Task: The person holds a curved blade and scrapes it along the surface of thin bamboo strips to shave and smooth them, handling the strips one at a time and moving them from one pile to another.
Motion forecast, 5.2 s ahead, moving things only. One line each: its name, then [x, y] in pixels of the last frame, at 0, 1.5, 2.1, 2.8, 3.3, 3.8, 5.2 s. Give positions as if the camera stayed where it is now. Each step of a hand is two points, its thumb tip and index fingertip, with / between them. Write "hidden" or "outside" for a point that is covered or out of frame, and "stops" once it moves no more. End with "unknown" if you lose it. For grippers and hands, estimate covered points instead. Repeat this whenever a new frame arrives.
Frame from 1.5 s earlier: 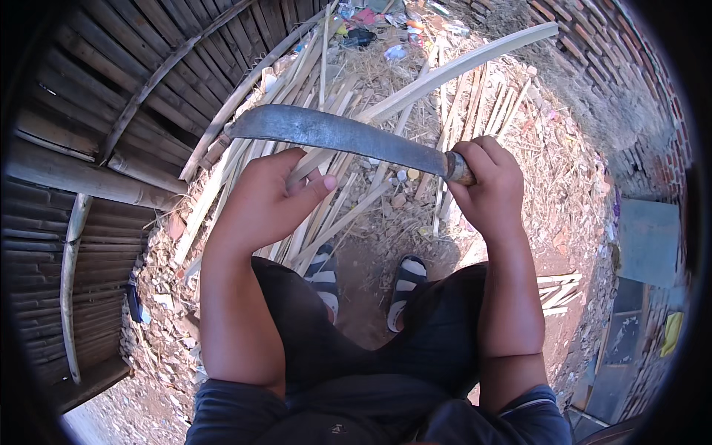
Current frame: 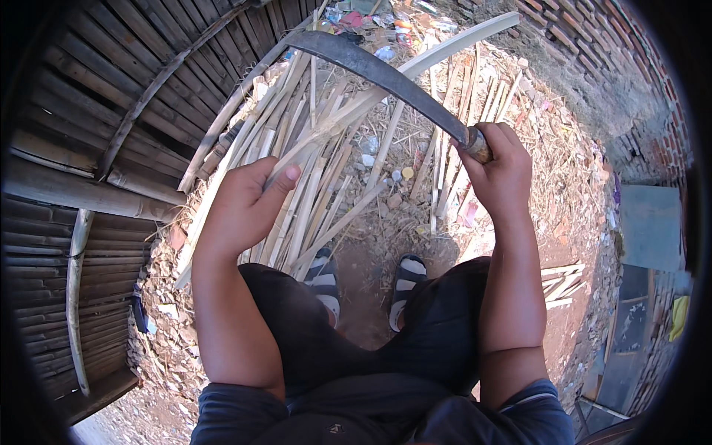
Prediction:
curved machete with wooden handle: [398, 85] [356, 126] [362, 105] [349, 120] [343, 125] [364, 104] [369, 103]
long pale bamboo strip: [337, 118] [317, 111] [324, 112] [316, 117] [314, 121] [318, 111] [315, 111]
left hand: [296, 169]/[280, 192] [299, 173]/[278, 169] [306, 174]/[282, 171] [306, 176]/[285, 169] [307, 176]/[286, 170] [304, 174]/[285, 170] [303, 175]/[283, 175]
right hand: [459, 151]/[473, 132] [438, 174]/[445, 150] [410, 184]/[415, 166] [402, 188]/[402, 185] [406, 191]/[407, 190] [417, 180]/[415, 182] [427, 176]/[426, 172]

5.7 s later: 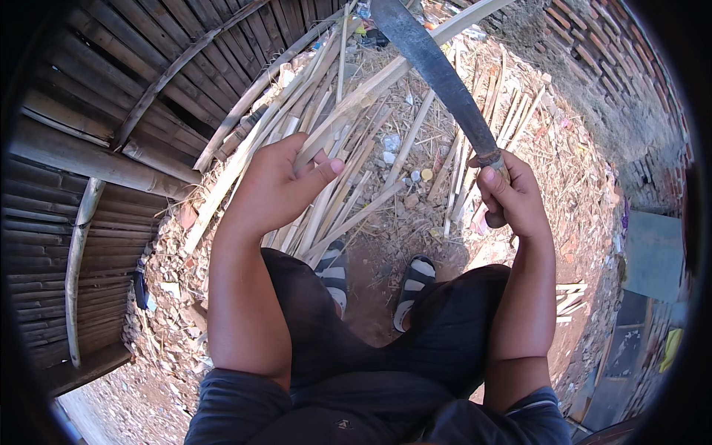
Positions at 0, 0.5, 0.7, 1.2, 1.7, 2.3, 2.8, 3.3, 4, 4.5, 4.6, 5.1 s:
curved machete with wooden handle: [447, 86] [450, 87] [414, 100] [462, 82] [474, 77] [394, 111] [370, 126] [368, 128] [364, 130] [394, 112] [381, 116] [392, 112]
long pale bamboo strip: [352, 105] [356, 106] [359, 116] [362, 128] [361, 122] [357, 112] [352, 116] [352, 115] stops
left hand: [335, 166]/[318, 166] [339, 168]/[321, 168] [342, 174]/[323, 175] [343, 186]/[328, 178] [341, 186]/[321, 182] [341, 173]/[313, 162] stops
right hand: [475, 170]/[467, 168] [478, 170]/[471, 170] [469, 176]/[465, 173] [485, 163]/[477, 164] [488, 158]/[480, 159] [448, 190]/[444, 180] [430, 199]/[430, 184] [432, 197]/[433, 183] [431, 198]/[430, 182] [436, 193]/[437, 182] [431, 196]/[433, 183] [444, 189]/[446, 176]

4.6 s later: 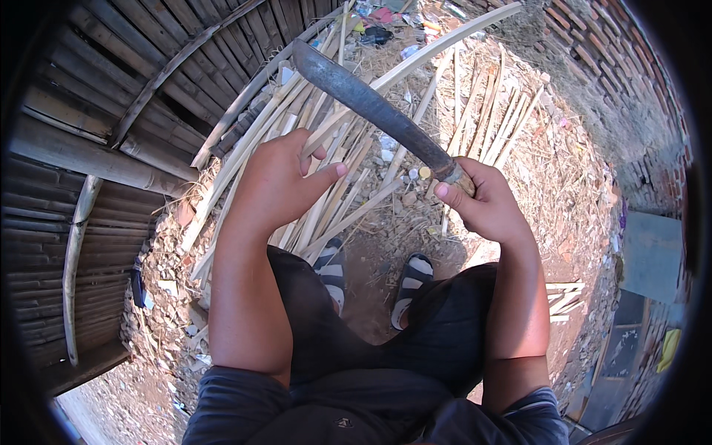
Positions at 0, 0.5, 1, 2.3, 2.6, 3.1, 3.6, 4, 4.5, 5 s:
curved machete with wooden handle: [382, 112] [393, 108] [382, 115] [419, 92] [397, 105] [422, 94] [373, 122] [373, 123] [402, 109] [396, 105]
long pale bamboo strip: [352, 105] [350, 106] [348, 109] [376, 132] [378, 132] [376, 127] [377, 137] [374, 141] [380, 139] [377, 134]
left hand: [340, 170]/[308, 159] [339, 169]/[309, 158] [336, 168]/[307, 157] [352, 195]/[321, 179] [350, 192]/[320, 176] [350, 186]/[320, 171] [350, 195]/[318, 178] [348, 197]/[315, 180] [354, 197]/[322, 179] [353, 195]/[325, 179]
right hand: [432, 193]/[434, 180] [444, 186]/[447, 173] [451, 180]/[461, 156] [454, 169]/[461, 157] [451, 179]/[456, 164] [452, 173]/[459, 162] [437, 181]/[444, 168] [437, 182]/[444, 167] [448, 177]/[457, 171] [446, 179]/[455, 169]

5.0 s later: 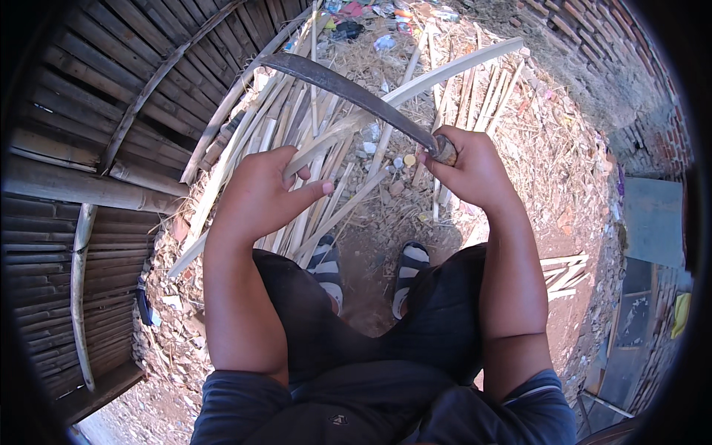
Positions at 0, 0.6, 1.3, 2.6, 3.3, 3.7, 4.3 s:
curved machete with wooden handle: [362, 97] [354, 107] [348, 122] [366, 105] [344, 125] [344, 126] [373, 91]
left hand: [326, 191]/[299, 179] [326, 189]/[296, 177] [321, 182]/[292, 169] [318, 174]/[289, 151] [323, 185]/[297, 168] [324, 187]/[294, 171] [328, 191]/[303, 168]
right hand: [421, 163]/[430, 152] [425, 162]/[435, 150] [425, 167]/[435, 153] [432, 165]/[444, 155] [421, 169]/[431, 154] [423, 167]/[432, 151] [433, 163]/[440, 144]

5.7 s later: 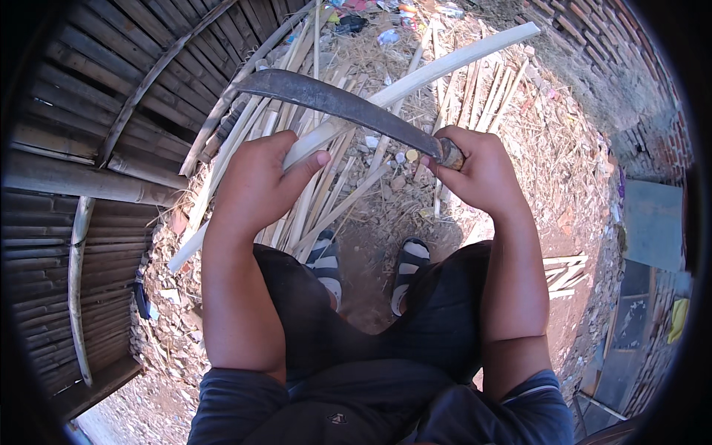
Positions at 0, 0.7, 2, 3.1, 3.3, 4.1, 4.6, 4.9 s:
curved machete with wooden handle: [354, 108] [361, 102] [359, 107] [367, 96] [352, 109] [370, 98] [379, 91] [381, 98]
long pale bamboo strip: [344, 119] [336, 116] [339, 116] [344, 121] [346, 120] [329, 110] stops
left hand: [324, 158]/[293, 162] [320, 153]/[287, 162] [321, 154]/[290, 163] [321, 157]/[290, 161] [323, 157]/[292, 161] [309, 147]/[276, 156] [305, 145]/[269, 154] [307, 148]/[275, 155]
right hand: [429, 164]/[436, 145] [429, 164]/[440, 148] [432, 164]/[442, 148] [429, 165]/[441, 148] [418, 175]/[430, 154] [428, 178]/[436, 162] [432, 184]/[436, 175] [440, 165]/[445, 148]

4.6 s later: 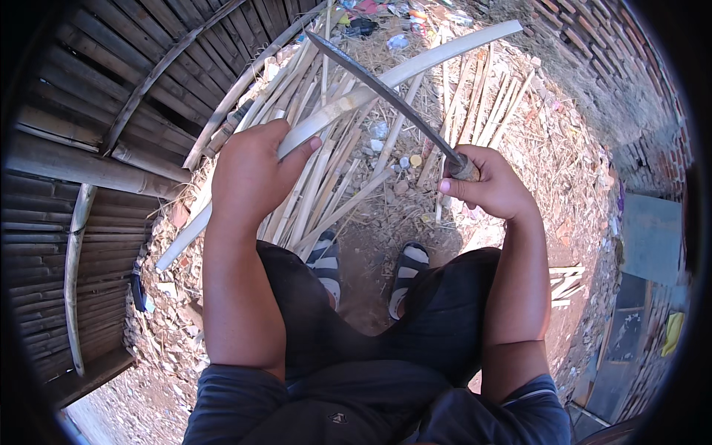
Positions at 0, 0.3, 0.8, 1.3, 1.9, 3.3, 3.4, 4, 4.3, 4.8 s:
curved machete with wooden handle: [390, 96] [391, 102] [401, 96] [398, 101] [421, 111] [418, 114] [430, 106] [416, 110] [415, 113] [365, 93]
long pale bamboo strip: [336, 109] [338, 113] [334, 110] [328, 103] [312, 94] [313, 95] [316, 94] [306, 89] [304, 88] [335, 115]
left hand: [316, 144]/[279, 152] [317, 148]/[284, 153] [316, 144]/[283, 151] [313, 140]/[281, 151] [298, 133]/[265, 141] [301, 132]/[266, 144] [302, 131]/[267, 144] [297, 128]/[264, 141] [296, 127]/[263, 138] [322, 154]/[295, 157]
right hand: [437, 189]/[442, 181] [446, 171]/[451, 155] [447, 163]/[451, 161] [448, 168]/[450, 169] [474, 174]/[478, 177] [470, 177]/[474, 177] [476, 172]/[479, 174] [466, 176]/[470, 176] [466, 176]/[470, 177] [420, 168]/[437, 148]

